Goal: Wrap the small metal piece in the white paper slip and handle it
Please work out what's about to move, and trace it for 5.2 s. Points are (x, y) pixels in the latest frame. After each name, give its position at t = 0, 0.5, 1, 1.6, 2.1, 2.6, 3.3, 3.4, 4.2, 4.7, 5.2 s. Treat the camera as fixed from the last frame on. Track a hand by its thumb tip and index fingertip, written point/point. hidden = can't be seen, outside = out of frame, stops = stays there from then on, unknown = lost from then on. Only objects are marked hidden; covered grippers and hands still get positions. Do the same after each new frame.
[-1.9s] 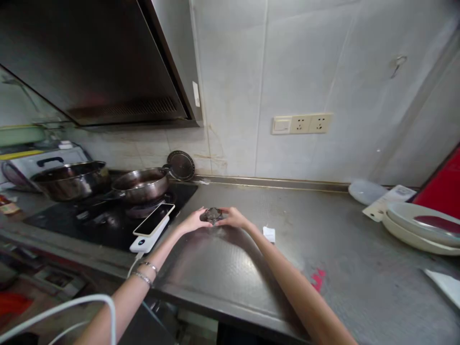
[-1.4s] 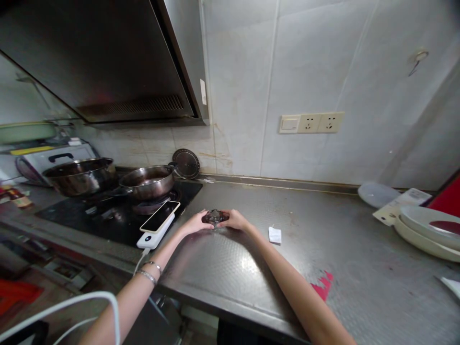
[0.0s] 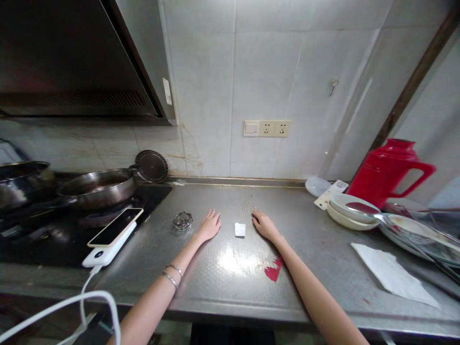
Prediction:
white paper slip: (240, 229) (240, 229) (239, 230) (234, 218) (235, 221) (228, 228) (220, 223) (218, 224) (219, 231) (226, 221) (220, 239)
left hand: (220, 221)/(220, 214) (220, 220)/(220, 214) (224, 219)/(227, 215) (233, 222)/(231, 228) (230, 222)/(232, 224) (228, 225)/(230, 226) (219, 223)/(219, 225) (217, 225)/(216, 227) (221, 223)/(220, 227) (222, 223)/(225, 224) (221, 229)/(223, 228)
right hand: (253, 219)/(249, 215) (241, 224)/(239, 216) (238, 221)/(237, 223) (239, 216)/(239, 214) (238, 218)/(237, 219) (233, 220)/(233, 221) (223, 224)/(221, 227) (221, 225)/(221, 228) (227, 227)/(223, 226) (227, 226)/(224, 227) (221, 227)/(217, 226)

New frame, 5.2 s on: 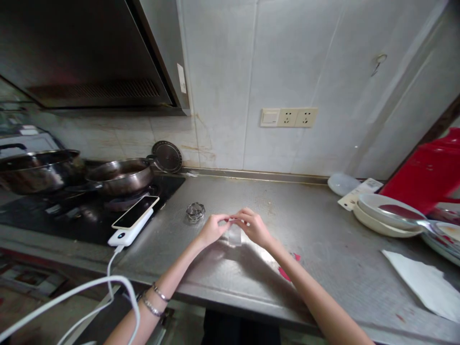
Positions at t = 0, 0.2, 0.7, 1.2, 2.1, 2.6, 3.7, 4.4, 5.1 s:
small shiny round dish: (195, 213) (195, 213) (195, 213) (195, 213) (195, 211) (195, 211) (259, 217) stops
white paper slip: (232, 232) (229, 223) (197, 233) (195, 223) (195, 220) (195, 220) (259, 226) stops
left hand: (234, 223)/(235, 221) (229, 232)/(230, 227) (190, 232)/(192, 237) (184, 222)/(185, 225) (194, 224)/(192, 209) (190, 223)/(194, 211) (254, 227)/(257, 213) (256, 229)/(258, 214) (258, 232)/(252, 209)
right hand: (234, 220)/(230, 220) (232, 213)/(230, 216) (205, 230)/(204, 229) (204, 220)/(206, 220) (196, 224)/(196, 205) (197, 223)/(196, 207) (264, 227)/(261, 211) (265, 228)/(262, 211) (271, 227)/(271, 221)

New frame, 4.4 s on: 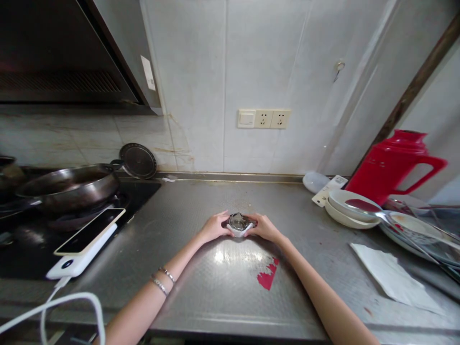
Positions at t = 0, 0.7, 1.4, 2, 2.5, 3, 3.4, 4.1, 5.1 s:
white paper slip: (239, 233) (239, 235) (238, 216) (238, 212) (236, 225) hidden hidden hidden hidden
left hand: (234, 237)/(237, 220) (236, 240)/(231, 215) (236, 222)/(235, 222) (234, 227)/(230, 210) (243, 238)/(234, 210) (241, 238)/(237, 215) stops
right hand: (243, 236)/(240, 216) (250, 233)/(250, 226) (244, 218)/(245, 219) (244, 214)/(239, 214) (246, 231)/(240, 229) (246, 238)/(235, 234) (244, 236)/(239, 230) (245, 239)/(233, 229) (250, 238)/(233, 229)

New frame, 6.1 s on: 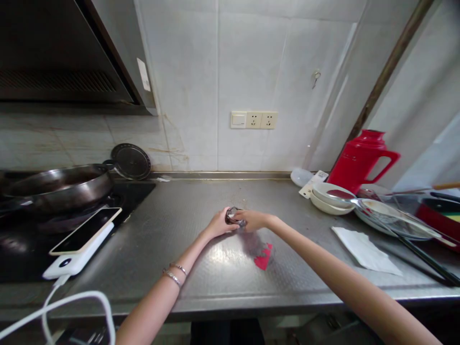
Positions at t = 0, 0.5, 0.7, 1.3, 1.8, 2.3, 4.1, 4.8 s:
small shiny round dish: (233, 217) (233, 216) (234, 216) (230, 218) (234, 217) (234, 217) hidden (231, 207)
right hand: (244, 229)/(234, 227) (246, 224)/(236, 220) (242, 226)/(239, 224) (231, 217)/(230, 218) (246, 224)/(238, 223) (250, 215)/(239, 218) (242, 216)/(236, 219) (243, 218)/(237, 217)

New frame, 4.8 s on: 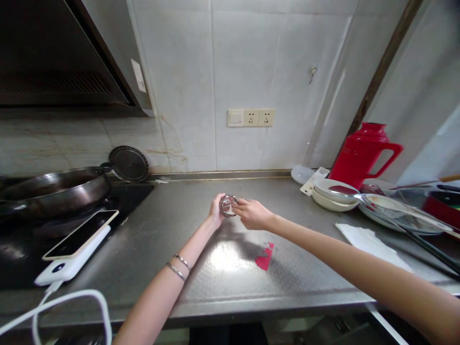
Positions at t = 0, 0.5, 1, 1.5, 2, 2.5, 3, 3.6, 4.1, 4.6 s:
right hand: (242, 216)/(235, 215) (227, 216)/(227, 216) (239, 214)/(240, 217) (237, 210)/(233, 211) (223, 213)/(221, 211) (232, 215)/(225, 217) (240, 210)/(231, 211) (225, 211)/(226, 212) (237, 215)/(231, 217) (235, 229)/(226, 218)

